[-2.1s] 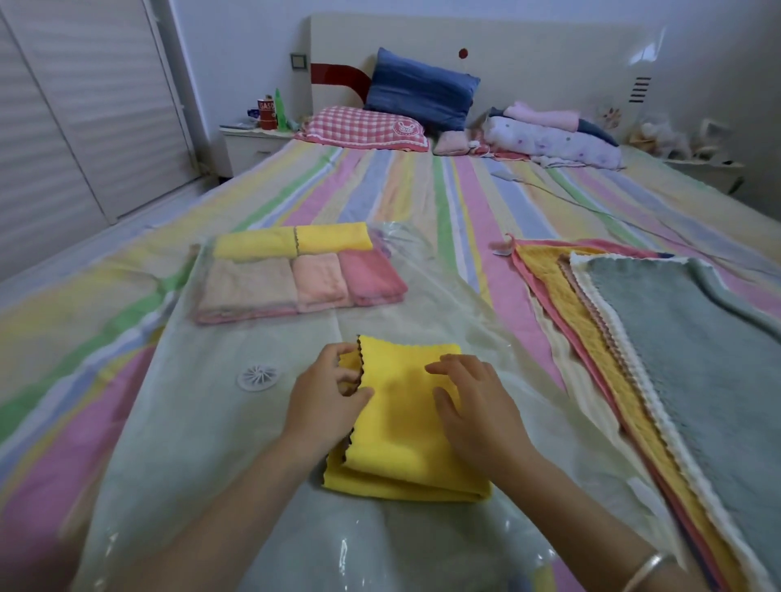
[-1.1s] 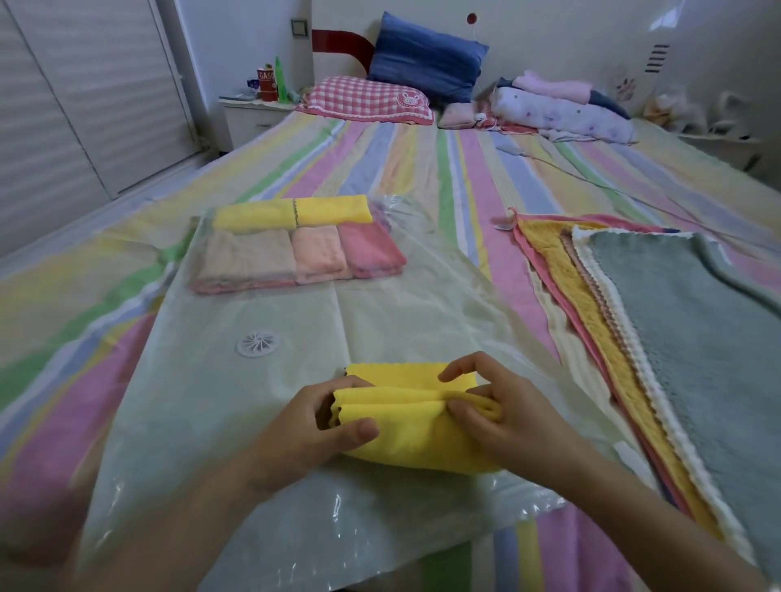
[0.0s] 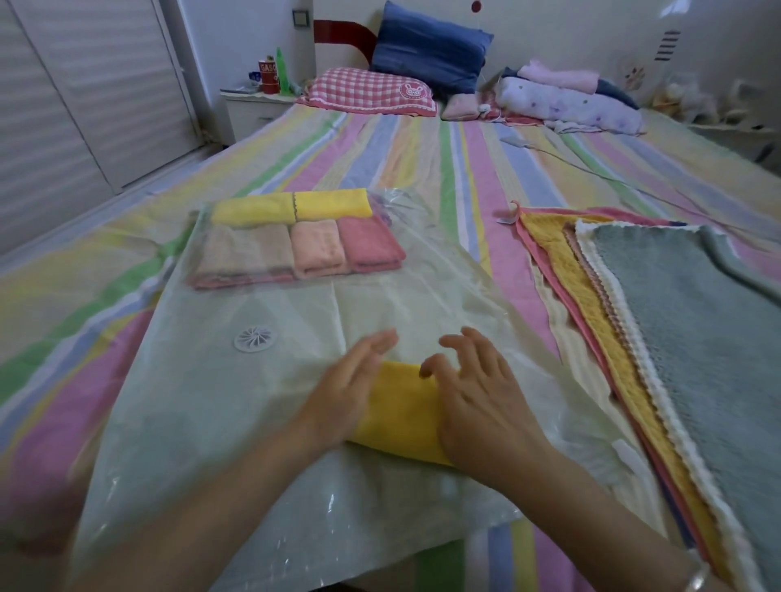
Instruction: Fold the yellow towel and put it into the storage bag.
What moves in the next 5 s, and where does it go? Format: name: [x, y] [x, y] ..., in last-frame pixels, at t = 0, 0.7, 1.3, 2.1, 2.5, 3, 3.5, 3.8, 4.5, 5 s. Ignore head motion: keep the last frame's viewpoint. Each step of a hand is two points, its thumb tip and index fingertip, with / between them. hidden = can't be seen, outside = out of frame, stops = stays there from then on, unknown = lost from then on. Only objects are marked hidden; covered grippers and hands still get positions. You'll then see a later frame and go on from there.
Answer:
yellow towel: [405, 413] [441, 430] [516, 464] [483, 478] [442, 324] [416, 230] [422, 234] [418, 231] [407, 227] [416, 227]
clear plastic storage bag: [336, 330] [336, 330] [336, 363] [330, 356] [336, 339] [352, 311] [366, 331] stops
left hand: [386, 353]/[404, 336] [403, 501]/[399, 488] [452, 533]/[439, 500] [441, 414]/[440, 421] [432, 329]/[442, 361] [352, 234]/[355, 232] [373, 246]/[371, 227] [371, 251]/[371, 231] [366, 246]/[367, 228] [394, 252]/[397, 237]
right hand: [448, 413]/[427, 371] [425, 459]/[441, 398] [503, 488]/[525, 434] [447, 467]/[472, 437] unknown

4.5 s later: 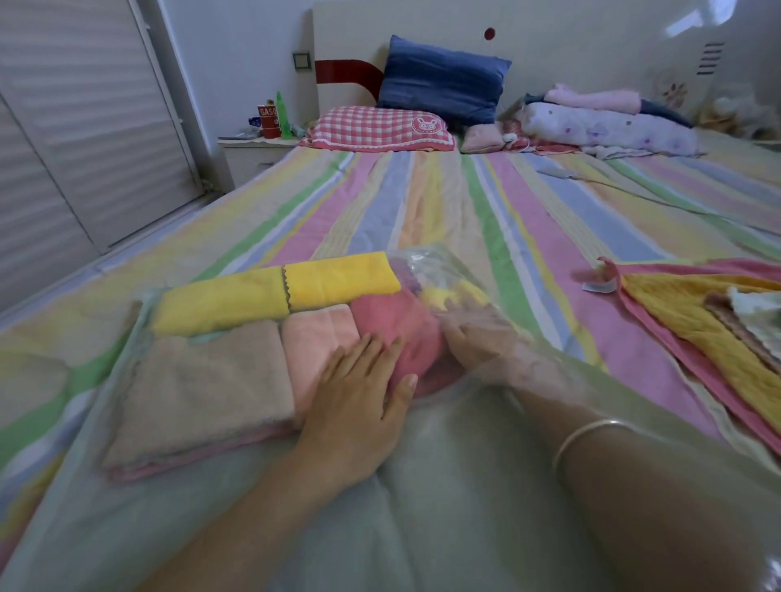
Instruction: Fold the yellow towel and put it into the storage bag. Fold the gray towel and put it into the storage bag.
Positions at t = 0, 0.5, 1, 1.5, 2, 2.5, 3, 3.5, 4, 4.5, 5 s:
yellow towel: [458, 311] [478, 321] [485, 327] stops
clear plastic storage bag: [397, 464] [397, 464] [352, 484] [330, 434] stops
left hand: [407, 378]/[401, 326] [476, 415]/[464, 360] outside unknown
right hand: [431, 310]/[425, 302] [468, 397]/[460, 356] outside unknown

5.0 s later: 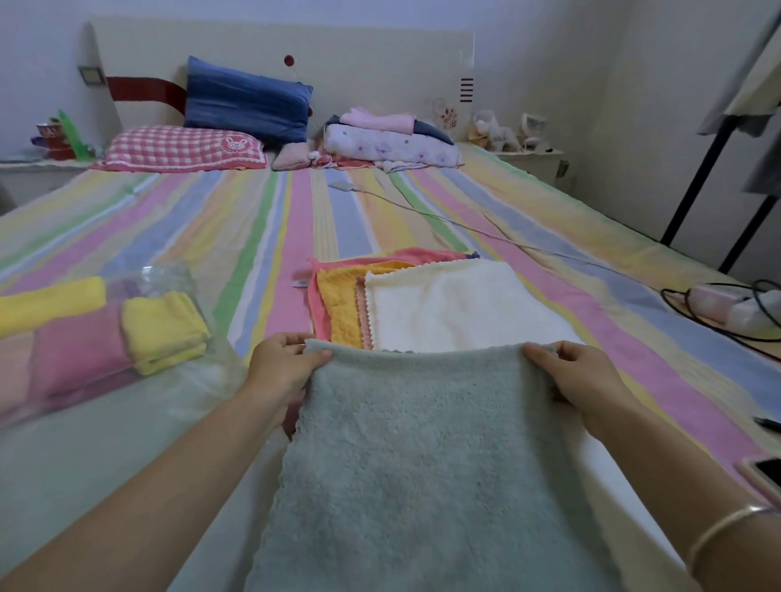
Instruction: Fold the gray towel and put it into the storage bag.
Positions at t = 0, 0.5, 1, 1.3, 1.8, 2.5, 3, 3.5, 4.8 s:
gray towel: [430, 470] [433, 482] [433, 474] [432, 465] [439, 461] [430, 400] [438, 405] [454, 396] [481, 535]
left hand: [332, 351]/[315, 339] [346, 376]/[320, 327] [280, 575]/outside [267, 581]/[255, 577] outside [304, 356]/[302, 373] [432, 386]/[426, 346] [536, 453]/[511, 387] outside/[431, 570]
right hand: [521, 340]/[533, 362] [517, 357]/[538, 357] outside outside outside/[660, 591] [537, 361]/[539, 373] [521, 393]/[535, 424] [539, 350]/[536, 354] outside/[529, 544]

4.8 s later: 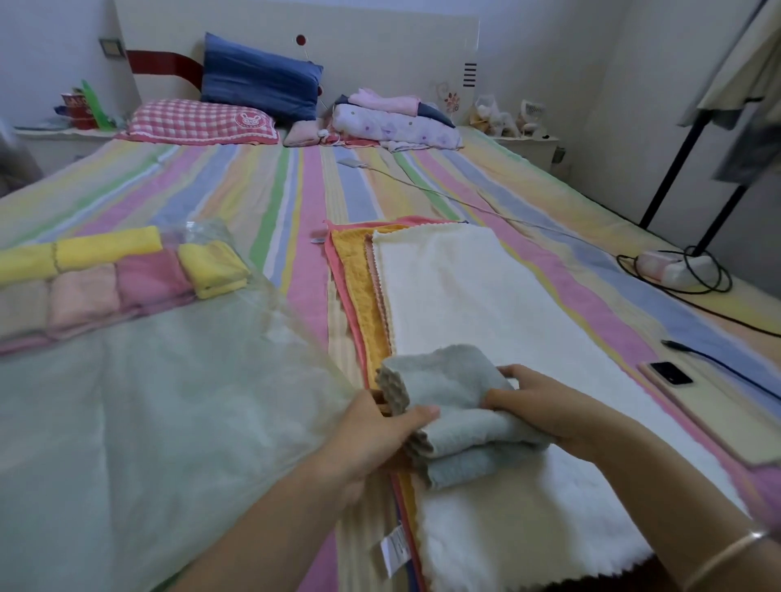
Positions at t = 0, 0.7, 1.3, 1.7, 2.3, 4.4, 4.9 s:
gray towel: [454, 413] [426, 389] [388, 380] [154, 548] [109, 482] outside outside
clear plastic storage bag: [128, 391] [129, 389] [126, 386] [121, 386] [143, 384] hidden hidden
left hand: [443, 408]/[416, 399] [332, 442]/[319, 435] [209, 498]/[243, 437] [73, 487]/[55, 519] [29, 375]/[51, 401] unknown
right hand: [476, 403]/[479, 386] [378, 446]/[440, 400] [377, 420]/[403, 408] outside/[175, 536] [52, 411]/[83, 402] outside unknown

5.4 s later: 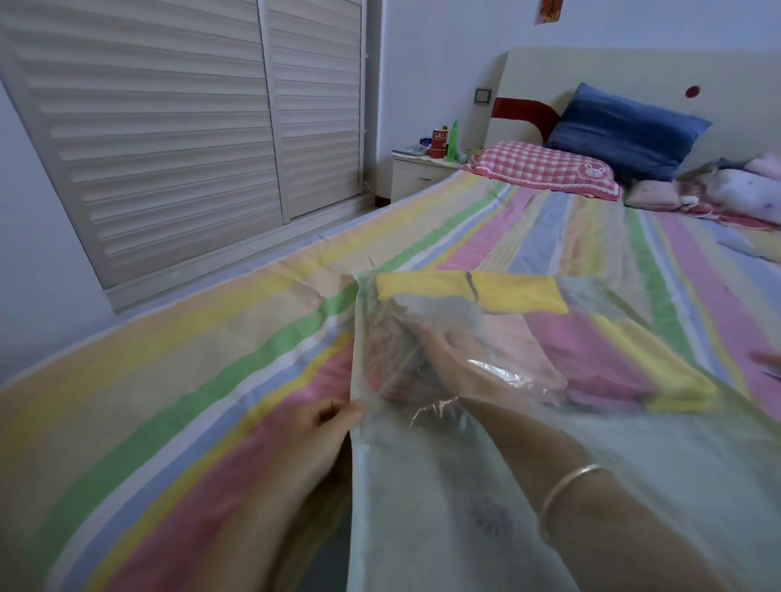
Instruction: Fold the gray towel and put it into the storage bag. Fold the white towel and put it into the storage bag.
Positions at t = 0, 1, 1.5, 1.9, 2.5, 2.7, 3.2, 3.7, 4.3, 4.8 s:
clear plastic storage bag: [555, 439] [504, 447] [454, 431] [468, 426] stops
left hand: [364, 403]/[364, 433] outside outside unknown
right hand: [409, 316]/[407, 325] outside unknown

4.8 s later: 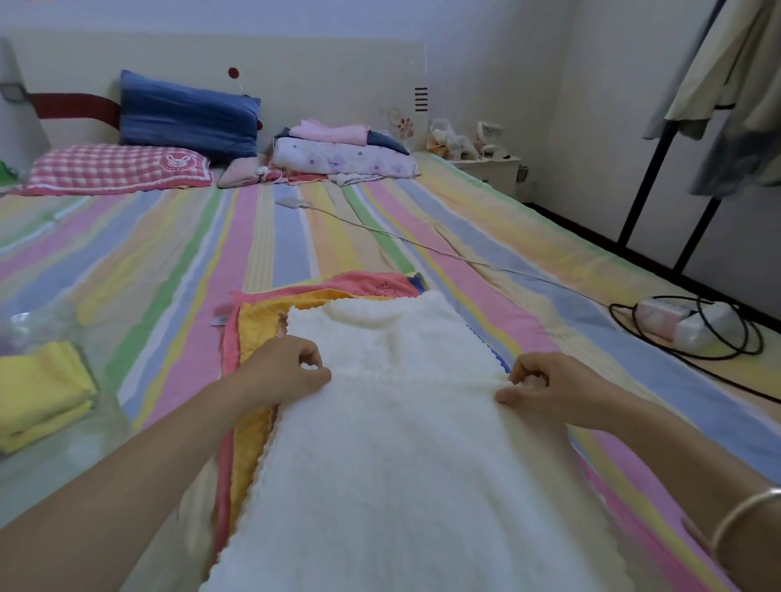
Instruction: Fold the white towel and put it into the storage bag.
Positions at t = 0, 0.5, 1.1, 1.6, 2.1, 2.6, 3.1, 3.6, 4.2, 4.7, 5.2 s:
white towel: [415, 488] [399, 478] hidden outside outside outside outside outside outside outside outside
left hand: [325, 369]/[315, 378] [231, 347]/[210, 359] unknown
right hand: [495, 394]/[511, 390] [487, 334]/[505, 339] unknown

